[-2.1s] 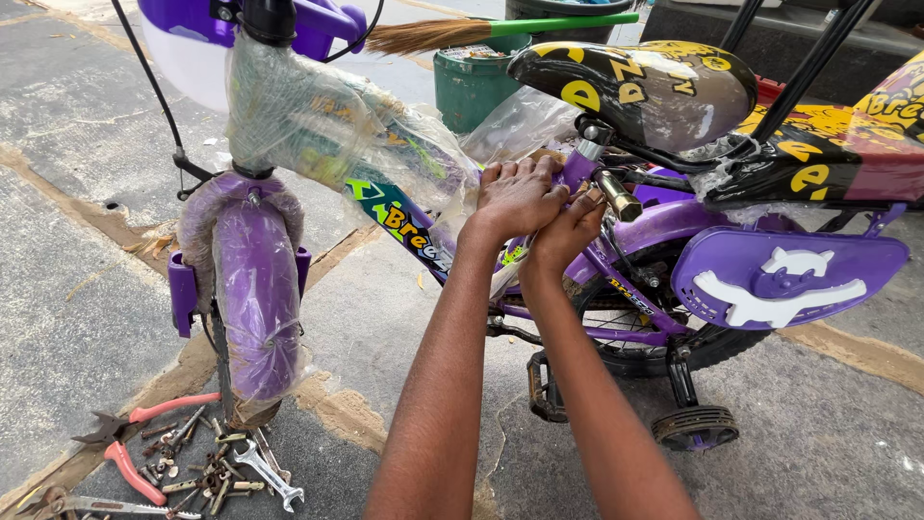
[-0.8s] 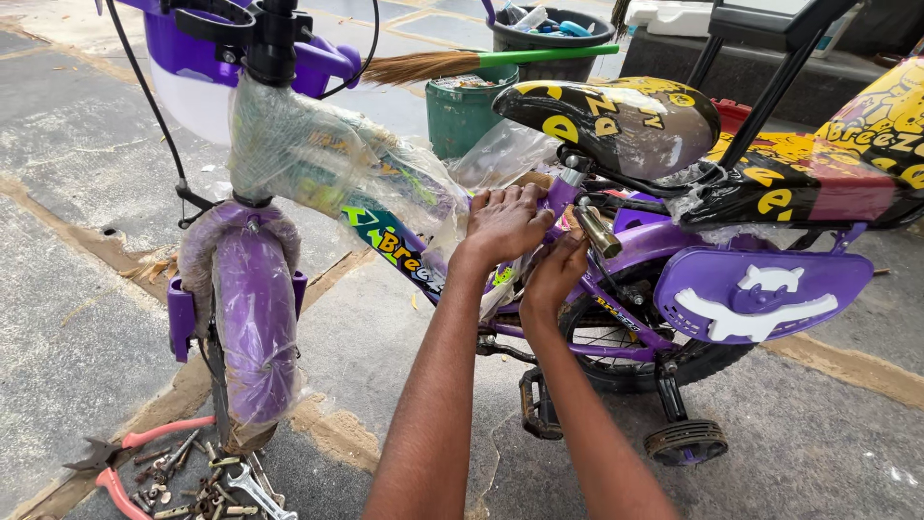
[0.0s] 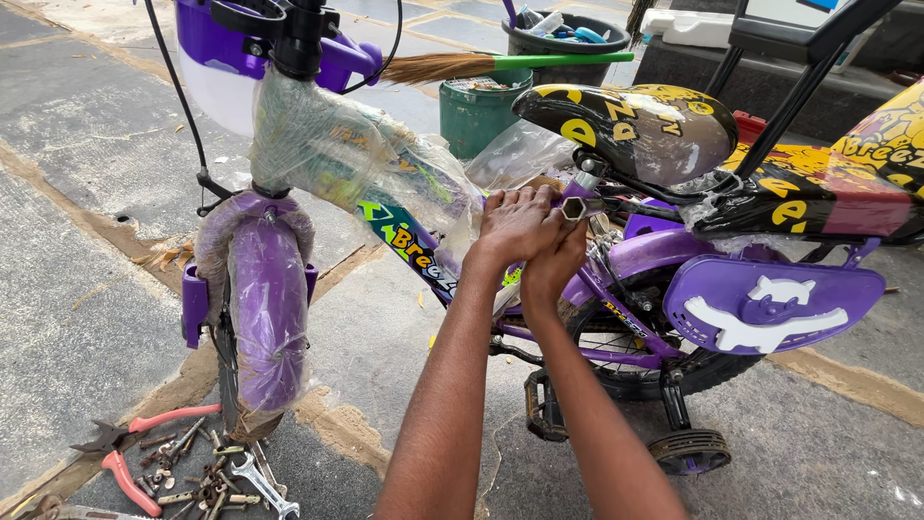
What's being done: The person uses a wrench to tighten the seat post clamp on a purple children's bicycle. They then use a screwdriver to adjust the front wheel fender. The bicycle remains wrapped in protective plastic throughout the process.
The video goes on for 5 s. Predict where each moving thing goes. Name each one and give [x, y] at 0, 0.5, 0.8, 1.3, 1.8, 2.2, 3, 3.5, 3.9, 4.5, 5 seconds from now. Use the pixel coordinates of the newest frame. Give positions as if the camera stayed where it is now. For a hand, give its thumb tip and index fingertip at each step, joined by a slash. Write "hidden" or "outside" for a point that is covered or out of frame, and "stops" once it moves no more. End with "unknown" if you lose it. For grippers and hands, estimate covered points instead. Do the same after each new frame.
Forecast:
T-handle socket wrench: [575, 211] [607, 222] [609, 223] [608, 225] [613, 225] [717, 269] [626, 228] [611, 225] [611, 225] [623, 237] [603, 231]
left hand: [562, 209]/[546, 189] [564, 215]/[549, 185] [564, 214]/[549, 188] [564, 218]/[550, 189] [563, 221]/[552, 190] [556, 228]/[551, 196] [566, 198]/[560, 158] [583, 159]/[584, 157] [580, 155]/[578, 145] [602, 200]/[568, 177] [606, 254]/[588, 176]
right hand: [561, 214]/[555, 215] [594, 219]/[570, 230] [593, 218]/[574, 224] [590, 218]/[572, 233] [590, 219]/[577, 229] [696, 276]/[696, 310] [628, 243]/[633, 238] [609, 247]/[619, 240] [603, 243]/[610, 253] [614, 230]/[585, 235] [532, 228]/[529, 232]

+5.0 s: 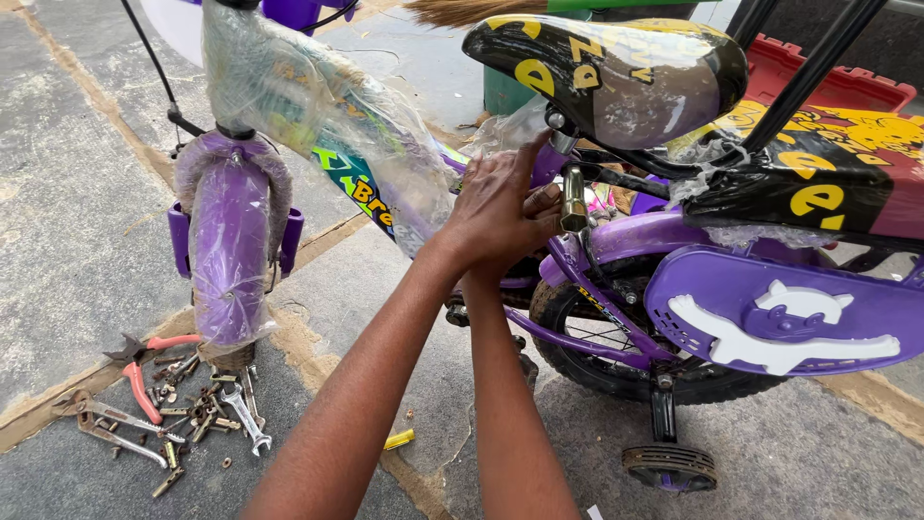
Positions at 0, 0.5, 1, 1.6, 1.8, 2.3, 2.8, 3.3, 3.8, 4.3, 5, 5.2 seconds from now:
T-handle socket wrench: [572, 201] [563, 203] [572, 196] [569, 195] [567, 194] [569, 199] [553, 178] [570, 202] [574, 200] [566, 197] stops
left hand: [557, 227]/[544, 131] [537, 206]/[544, 188] [536, 212]/[545, 199] [542, 208]/[517, 214] [546, 206]/[520, 217] [547, 206]/[518, 224] [535, 191]/[508, 211] [540, 209]/[507, 219] [555, 215]/[534, 235] [546, 212]/[523, 232] [513, 214]/[520, 199] [508, 213]/[514, 198]
right hand: [487, 190]/[489, 194] [466, 229]/[482, 211] [555, 232]/[578, 191] [559, 222]/[578, 194] [560, 220]/[579, 190] [551, 222]/[585, 190] [637, 169]/[650, 155] [639, 181]/[642, 160] [640, 178]/[647, 155] [587, 193]/[635, 154] [559, 236]/[605, 183] [558, 234]/[606, 183]

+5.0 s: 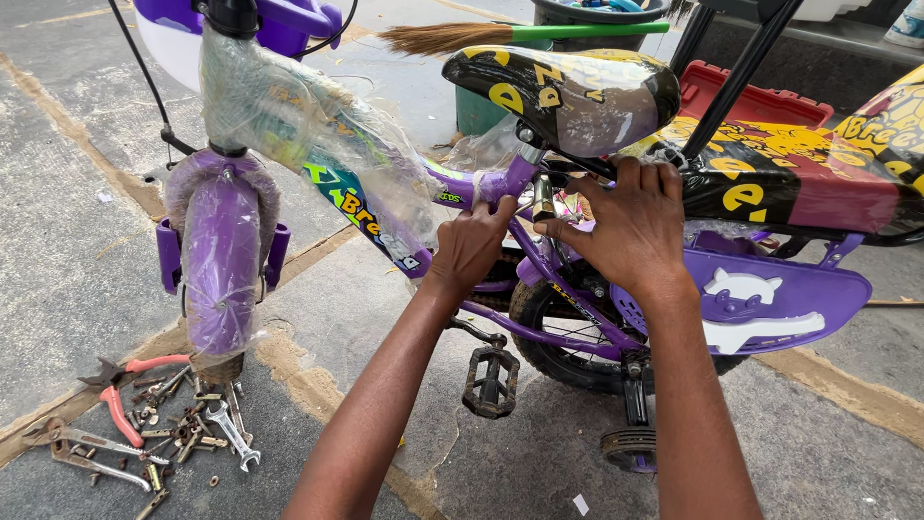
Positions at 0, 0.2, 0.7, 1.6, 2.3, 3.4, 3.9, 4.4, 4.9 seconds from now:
T-handle socket wrench: [541, 202] [539, 203] [540, 201] [543, 204] [545, 205] [539, 203] [536, 202] [542, 203] [560, 251]
left hand: [496, 219]/[501, 205] [491, 218]/[496, 204] [504, 210]/[491, 169] [517, 228]/[511, 228] [516, 224]/[503, 231] [496, 209]/[500, 193] [491, 207]/[498, 196] [496, 203]/[503, 200] [502, 253]/[506, 238]
right hand: [537, 233]/[574, 186] [536, 230]/[575, 186] [539, 226]/[577, 189] [554, 233]/[572, 186] [550, 237]/[574, 184] [557, 238]/[576, 174] [563, 235]/[572, 180] [547, 244]/[573, 182] [548, 242]/[564, 192]

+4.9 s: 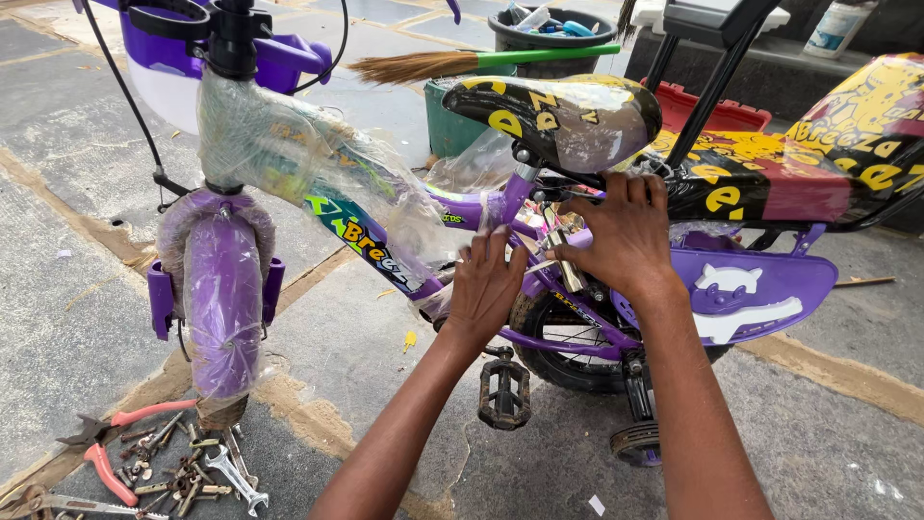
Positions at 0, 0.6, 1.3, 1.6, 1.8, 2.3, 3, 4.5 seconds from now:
T-handle socket wrench: [563, 261] [594, 322] [544, 241] [547, 231] [547, 229] [540, 221] [529, 219] [527, 223]
left hand: [509, 267]/[512, 252] [540, 347]/[553, 323] [506, 260]/[509, 248] [506, 256]/[512, 243] [511, 247]/[514, 243] [513, 242]/[512, 229] [510, 241]/[507, 234] [469, 245]/[465, 203]
right hand: [554, 253]/[565, 207] [567, 228]/[572, 216] [568, 229]/[574, 221] [573, 233]/[574, 224] [572, 233]/[573, 225] [567, 239]/[570, 223] [557, 233]/[541, 201] [518, 242]/[535, 212]

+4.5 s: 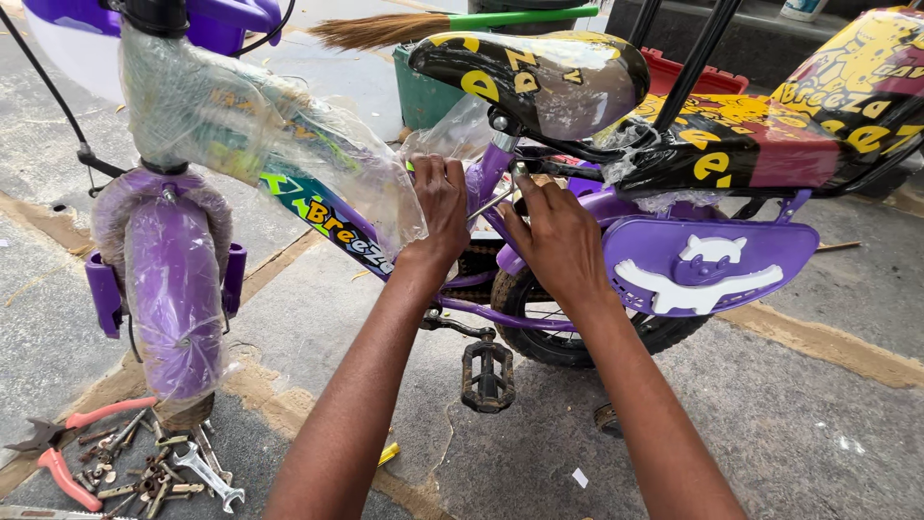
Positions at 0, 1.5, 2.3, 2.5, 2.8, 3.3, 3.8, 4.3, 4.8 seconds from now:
T-handle socket wrench: [514, 188] [531, 182] [537, 178] [543, 173] [512, 190] [540, 181] stops
left hand: [452, 215]/[445, 169] [466, 225]/[449, 156] [477, 254]/[456, 155] [479, 268]/[454, 151] [482, 263]/[456, 152] [516, 215]/[457, 145] [511, 180]/[449, 131] stops
right hand: [506, 210]/[523, 175] [492, 195]/[491, 207] [505, 199]/[500, 198] [512, 193]/[504, 196] [520, 220]/[521, 231] [540, 204]/[532, 224] [519, 197]/[503, 218] [521, 198]/[506, 221] [502, 194]/[484, 205]

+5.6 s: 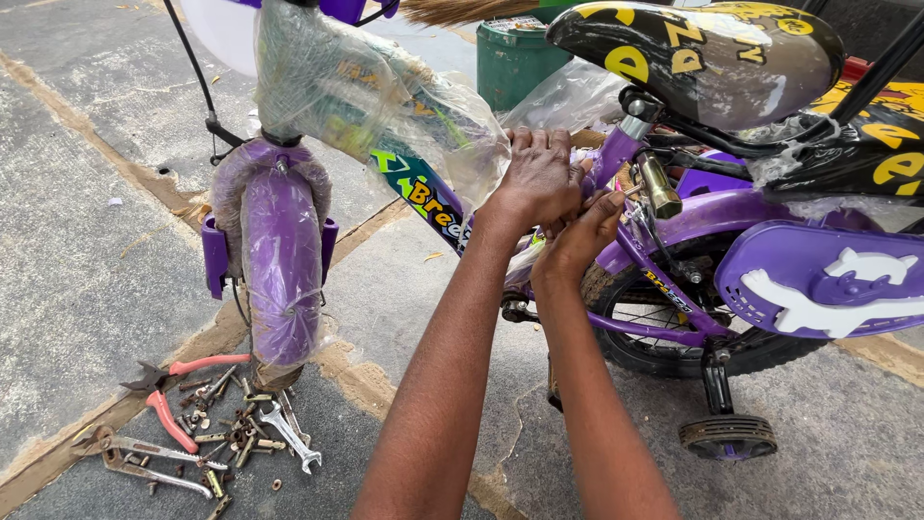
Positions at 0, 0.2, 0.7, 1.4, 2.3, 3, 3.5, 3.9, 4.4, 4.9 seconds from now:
T-handle socket wrench: [655, 186] [653, 187] [652, 179] [658, 176] [628, 185] [654, 178] [651, 179] [655, 182] [647, 188] [605, 161]
left hand: [585, 166]/[558, 130] [588, 165]/[558, 124] [583, 166]/[554, 131] [581, 168]/[555, 132] [571, 179]/[553, 139] [581, 178]/[556, 135] [579, 177]/[556, 134] [579, 179]/[557, 137] [585, 174]/[556, 140] [585, 173]/[560, 143]
right hand: [623, 196]/[588, 207] [621, 196]/[586, 204] [617, 194]/[582, 199] [627, 194]/[604, 228] [619, 205]/[601, 237] [635, 195]/[604, 230] [623, 195]/[589, 220] [631, 196]/[600, 229] [619, 203]/[577, 213] [602, 187]/[584, 228]

